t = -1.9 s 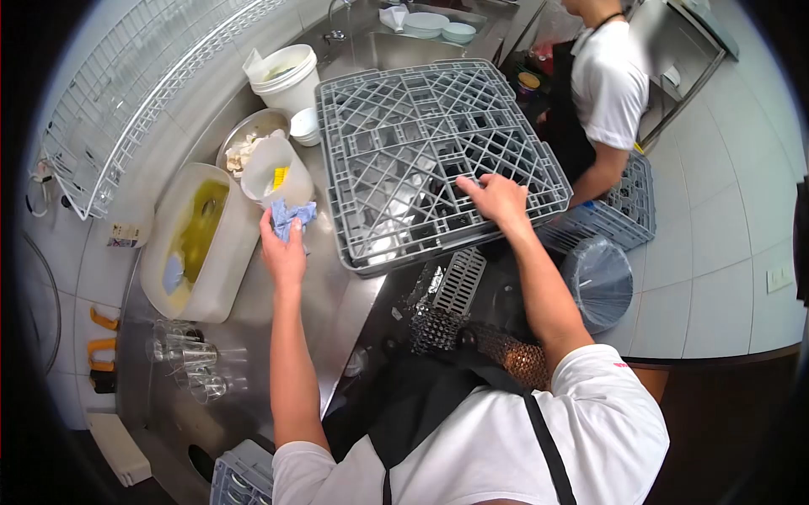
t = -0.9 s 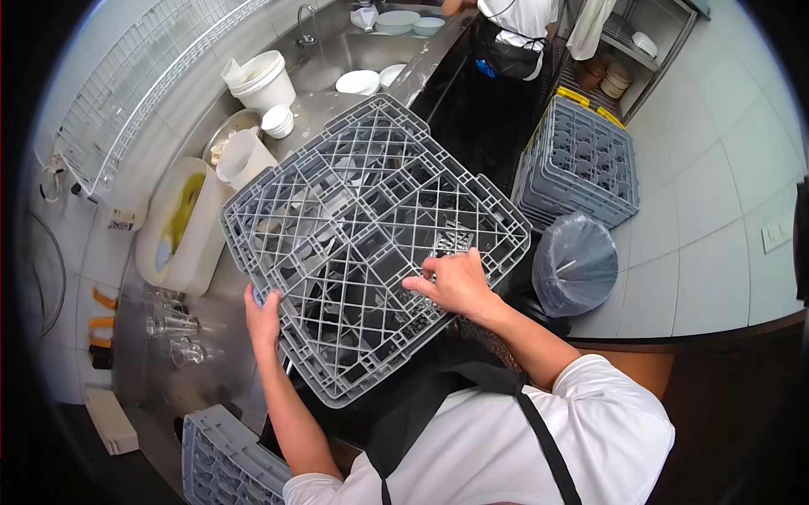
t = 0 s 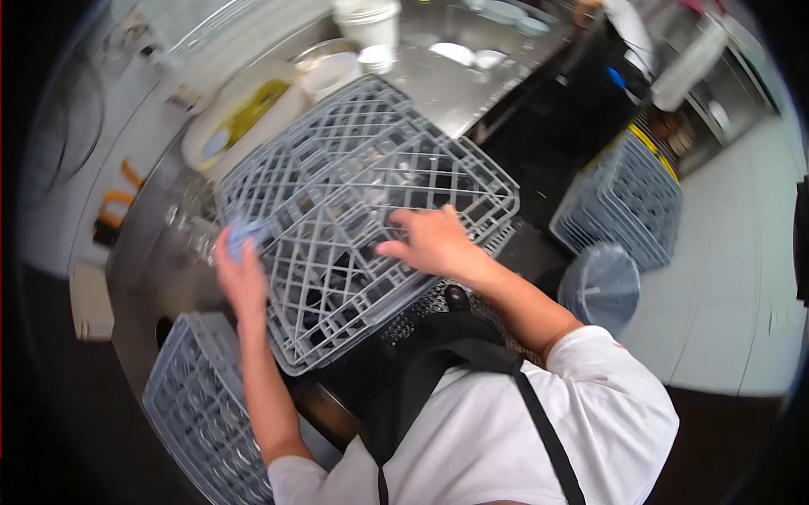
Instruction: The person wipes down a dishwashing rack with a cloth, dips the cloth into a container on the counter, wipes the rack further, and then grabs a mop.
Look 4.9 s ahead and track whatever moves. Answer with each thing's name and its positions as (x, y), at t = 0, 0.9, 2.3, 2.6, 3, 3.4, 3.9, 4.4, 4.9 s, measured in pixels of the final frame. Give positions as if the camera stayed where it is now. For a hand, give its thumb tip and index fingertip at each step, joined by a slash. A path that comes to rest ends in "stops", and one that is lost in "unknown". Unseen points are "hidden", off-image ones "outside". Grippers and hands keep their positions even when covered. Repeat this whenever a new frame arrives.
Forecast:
gray plastic dishwashing rack: (360, 215) (361, 206) (345, 217) (343, 216) (347, 215) (348, 217) (347, 215) stops
light blue cloth: (245, 236) (299, 242) (351, 173) (374, 162) (396, 149) (376, 164) (377, 164) (384, 173) (380, 124)
left hand: (246, 243)/(229, 229) (280, 193)/(269, 178) (285, 181)/(274, 182) stops
right hand: (383, 251)/(397, 223) (308, 235)/(309, 223) (357, 189)/(345, 188) (382, 165)/(375, 163) (411, 156)/(405, 154) (393, 170)/(379, 166) (384, 170)/(384, 166) (385, 175)/(381, 171) (378, 125)/(378, 117)

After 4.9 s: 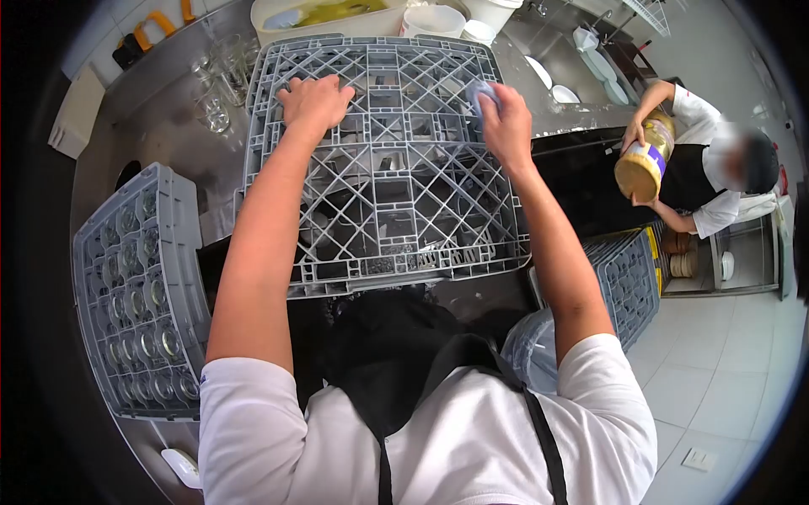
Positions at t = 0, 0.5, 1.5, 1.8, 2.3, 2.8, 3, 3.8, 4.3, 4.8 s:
gray plastic dishwashing rack: (388, 158) (387, 157) (383, 155) (384, 153) (381, 150) (385, 152) (370, 154) (380, 160) (390, 166) (399, 168)
light blue cloth: (480, 96) (450, 103) (434, 97) (450, 97) (421, 88) (463, 90) (472, 141) (473, 149) stops
right hand: (479, 96)/(482, 89) (444, 113)/(451, 103) (433, 93)/(434, 96) (428, 94)/(434, 94) (414, 84)/(420, 84) (463, 92)/(468, 99) (435, 148)/(440, 150) (434, 151)/(437, 135) (432, 152)/(438, 135) (428, 159)/(433, 143)

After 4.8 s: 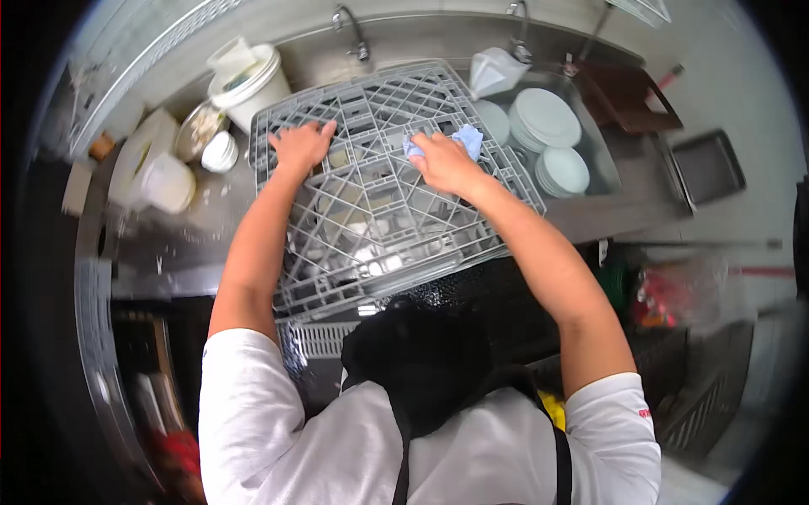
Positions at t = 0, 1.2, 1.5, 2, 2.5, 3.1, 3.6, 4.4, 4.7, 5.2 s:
gray plastic dishwashing rack: (386, 183) (367, 179) (365, 176) (368, 178) (368, 180) (366, 184) (367, 183) (370, 181) (373, 181) (368, 174)
light blue cloth: (449, 143) (370, 132) (365, 125) (356, 112) (366, 126) (370, 121) (377, 116) (414, 118) (375, 123) (385, 147)
left hand: (336, 126)/(318, 129) (331, 162)/(312, 135) stops
right hand: (413, 161)/(414, 148) (357, 120)/(357, 113) (361, 126)/(361, 120) (338, 110)/(334, 105) (354, 123)/(343, 129) (366, 113)/(353, 131) (371, 109)/(361, 131) (371, 121)/(363, 133) (354, 111)/(339, 113) (368, 137)/(358, 125)

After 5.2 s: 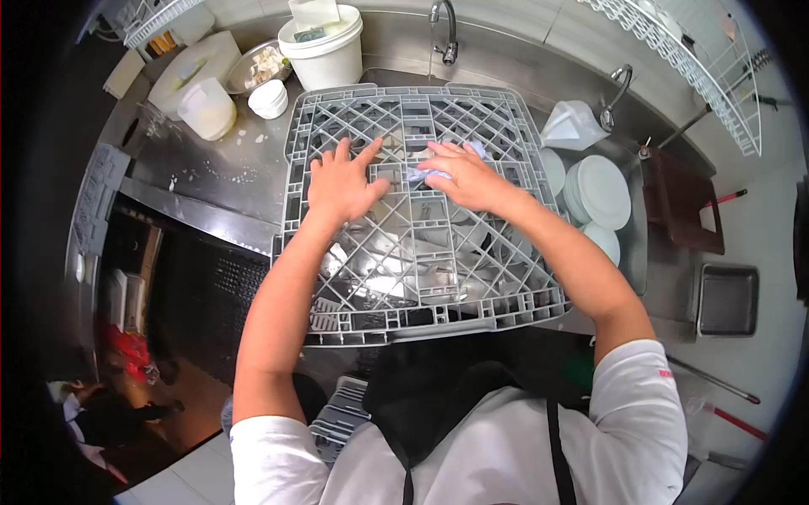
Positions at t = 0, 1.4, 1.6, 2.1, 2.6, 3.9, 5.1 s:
gray plastic dishwashing rack: (417, 206) (416, 228) (416, 230) (417, 232) (419, 233) (409, 213) (528, 217)
light blue cloth: (445, 162) (435, 261) (441, 264) (434, 258) (444, 253) (474, 223) (474, 223)
red-handled mop with yellow head: (720, 414) (720, 414) (720, 414) (720, 414) (720, 414) (720, 414) (719, 390)
left hand: (382, 182)/(375, 138) (387, 180)/(372, 145) (386, 180)/(373, 145) (387, 180)/(372, 146) (386, 179)/(373, 145) (358, 156)/(354, 122) (647, 319)/(641, 293)
right hand: (431, 170)/(426, 152) (429, 270)/(426, 251) (435, 273)/(428, 253) (431, 263)/(422, 251) (439, 265)/(435, 249) (600, 353)/(624, 347) (713, 395)/(707, 397)

